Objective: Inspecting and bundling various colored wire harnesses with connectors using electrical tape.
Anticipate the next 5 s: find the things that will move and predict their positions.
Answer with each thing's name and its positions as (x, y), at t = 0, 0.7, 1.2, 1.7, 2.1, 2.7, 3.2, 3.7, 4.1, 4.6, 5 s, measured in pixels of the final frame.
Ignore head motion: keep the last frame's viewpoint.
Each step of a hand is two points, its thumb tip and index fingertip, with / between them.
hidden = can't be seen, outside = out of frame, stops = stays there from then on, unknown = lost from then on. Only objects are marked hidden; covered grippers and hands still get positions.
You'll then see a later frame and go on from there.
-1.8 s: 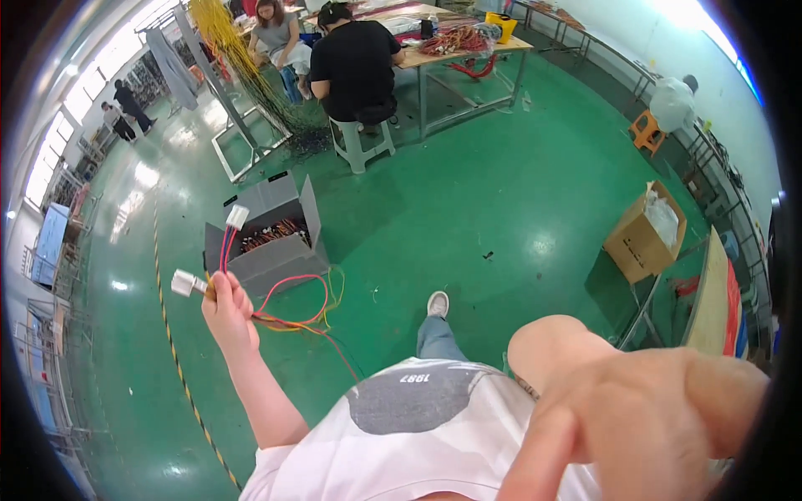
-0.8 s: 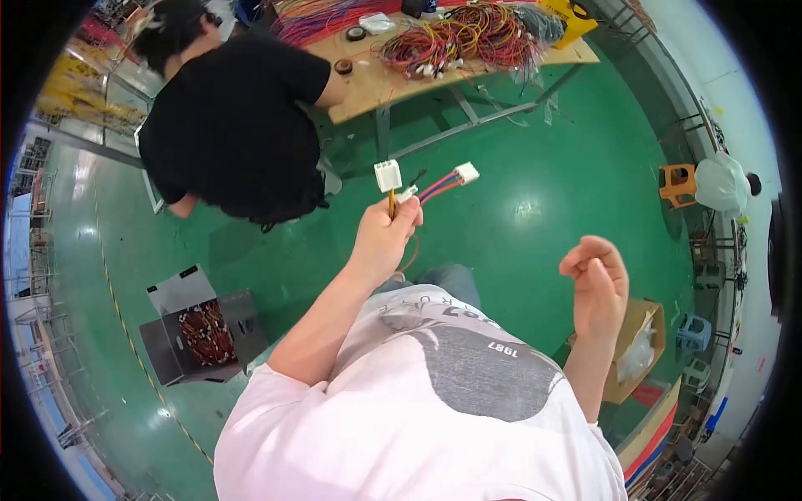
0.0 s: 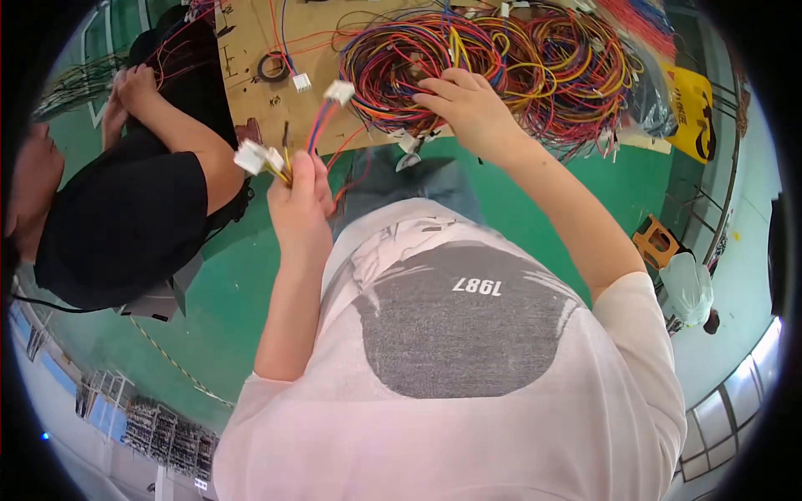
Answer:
multicolored wire harness with white connectors: (296, 163) (266, 124) (272, 115) (280, 112) (298, 90) (346, 109) (263, 133) (170, 99) (169, 98) (172, 95) (169, 104)
coiled bundle of multicolored wire harnesses: (411, 75) (409, 41) (407, 31) (384, 46) (377, 58) (230, 67) stops
red, blue and yellow wire harness with a white connector: hidden (150, 64) (150, 64) (150, 64) (150, 64) (150, 64) (144, 63) (146, 59) (141, 62) (139, 60) (131, 70)
left hand: (298, 157)/(316, 179) (270, 113)/(293, 131) (274, 106)/(298, 126) (281, 110)/(303, 129) (301, 95)/(319, 114) (345, 123)/(352, 127) (260, 122)/(280, 128) (171, 88)/(192, 85) (170, 87)/(191, 84) (173, 86)/(193, 83) (168, 94)/(191, 90)
right hand: (451, 118)/(423, 99) (447, 32)/(431, 24) (449, 15)/(434, 11) (476, 78)/(465, 66) (462, 94)/(453, 77) (166, 43)/(174, 41) (142, 50)/(155, 52) (147, 40)/(156, 45) (144, 45)/(152, 52) (144, 42)/(153, 48) (140, 51)/(148, 56)

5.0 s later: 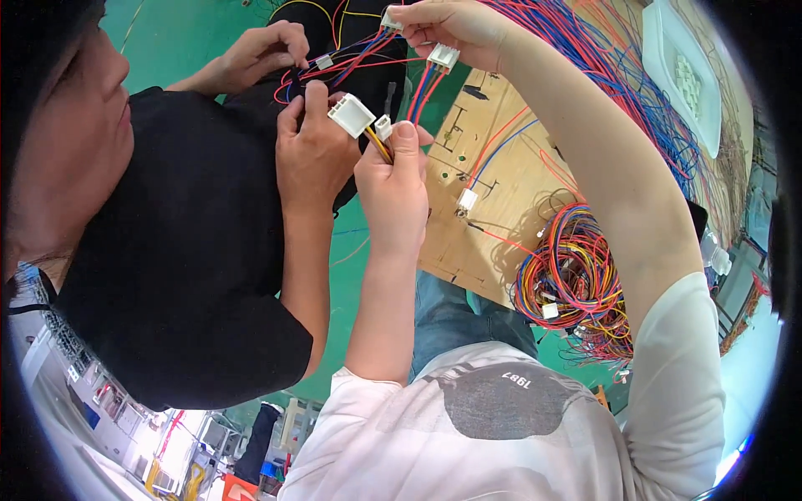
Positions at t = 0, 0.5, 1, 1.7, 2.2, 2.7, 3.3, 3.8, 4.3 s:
multicolored wire harness with white connectors: (391, 130) (408, 141) (400, 145) (426, 135) (447, 139) (457, 130) stops
red, blue and yellow wire harness with a white connector: (386, 28) (377, 19) (371, 14) stops
left hand: (406, 123)/(429, 146) (417, 137)/(436, 157) (411, 144)/(433, 160) (436, 138)/(458, 153) (467, 165)/(478, 180) (473, 171)/(479, 154) (470, 177)/(475, 159) (448, 153)/(445, 137) (442, 147)/(440, 138)
right hand: (394, 6)/(395, 24) outside/(381, 16) (460, 64)/(459, 90) (495, 106)/(467, 119) (447, 159)/(446, 166) (451, 153)/(454, 164) (453, 154)/(457, 164) (469, 135)/(471, 149) (475, 143)/(478, 151)

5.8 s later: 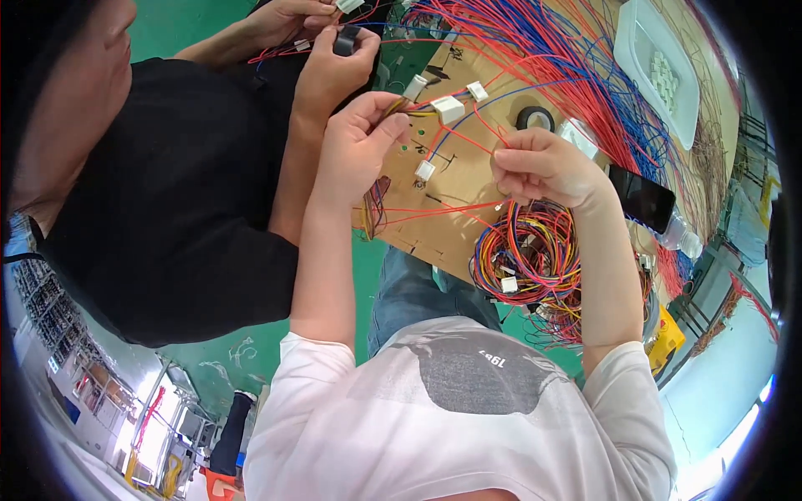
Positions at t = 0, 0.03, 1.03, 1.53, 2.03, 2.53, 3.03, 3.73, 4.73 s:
multicolored wire harness with white connectors: (424, 110) (420, 107) (235, 492) outside outside outside (208, 492) (206, 480) (243, 482)
left hand: (407, 117)/(411, 109) (405, 117)/(408, 108) outside outside outside/(240, 499) outside (215, 491)/(212, 488) (205, 477)/(204, 474) (242, 481)/(239, 479)
right hand: (500, 155)/(504, 177) (500, 153)/(502, 176) (360, 398)/(362, 390) (284, 495)/(268, 486) outside (173, 495)/(172, 495) (177, 485)/(176, 485) (201, 486)/(207, 486) (241, 484)/(242, 482)

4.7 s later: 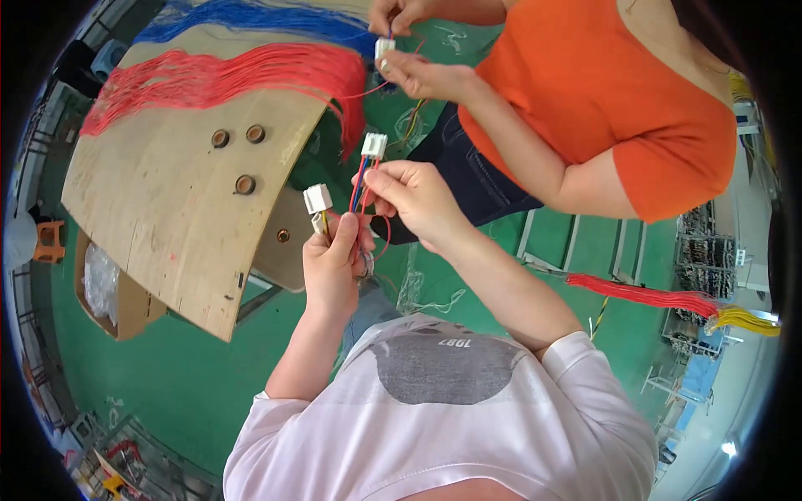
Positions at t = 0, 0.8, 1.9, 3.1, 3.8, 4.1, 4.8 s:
multicolored wire harness with white connectors: (341, 210) (472, 258) (604, 87) outside (528, 44) (525, 36) (498, 20)
roll of black electrical tape: (221, 138) (221, 138) (221, 138) (221, 138) (221, 138) (202, 168) outside
left hand: (347, 217)/(364, 224) (493, 267)/(499, 277) (598, 85)/(599, 96) outside (518, 42)/(520, 41) (519, 35)/(521, 29) (487, 11)/(485, 13)
right hand: (370, 177)/(358, 187) (471, 234)/(459, 247) (626, 91)/(619, 87) outside (249, 128)/(245, 135) (212, 177)/(202, 182) outside

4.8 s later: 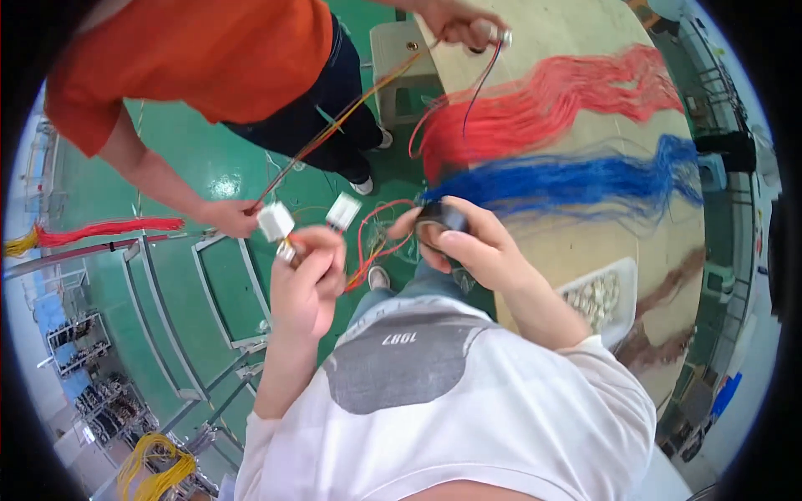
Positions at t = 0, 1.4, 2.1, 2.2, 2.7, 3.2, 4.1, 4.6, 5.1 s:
multicolored wire harness with white connectors: (303, 238) (265, 297) (295, 317) (300, 320) (278, 352) (272, 386) (226, 388) (236, 370) (222, 367)
roll of black electrical tape: (440, 227) (254, 439) (279, 462) (293, 460) (311, 437) (294, 488) (315, 451) (322, 440) (318, 444)
left hand: (330, 248)/(330, 245) (286, 317)/(290, 310) (318, 325)/(331, 314) (319, 334)/(336, 322) (326, 363)/(317, 352) (298, 389)/(290, 383) (270, 387)/(248, 380) (273, 375)/(255, 367) (260, 363)/(255, 355)
right hand: (451, 235)/(435, 232) (333, 334)/(324, 334) (353, 348)/(357, 345) (354, 348)/(358, 345) (358, 340)/(361, 282) (308, 370)/(291, 331) (297, 380)/(275, 347) (305, 374)/(286, 338) (308, 374)/(311, 332)

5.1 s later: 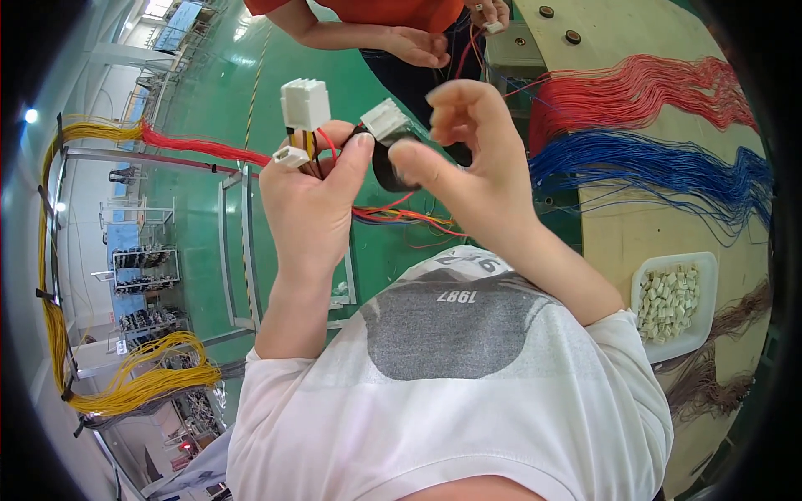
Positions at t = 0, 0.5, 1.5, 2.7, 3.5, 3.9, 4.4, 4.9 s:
multicolored wire harness with white connectors: (326, 138) (333, 148) (356, 151) (373, 156) (380, 141) (387, 142) (379, 147) (376, 151)
roll of black electrical tape: (399, 163) (407, 156) (423, 171) (438, 179) (438, 175) (441, 168) (455, 167) (456, 169)
left hand: (363, 143)/(361, 141) (376, 143)/(370, 143) (380, 154)/(377, 158) (400, 156)/(397, 160) (404, 150)/(405, 154) (406, 144)/(404, 148) (399, 140)/(398, 151) (398, 144)/(399, 146)
right hand: (406, 155)/(422, 115) (396, 165)/(408, 131) (419, 173)/(419, 127) (432, 141)/(429, 143) (441, 148)/(441, 154) (443, 155)/(446, 142) (448, 165)/(448, 121) (445, 162)/(456, 144)

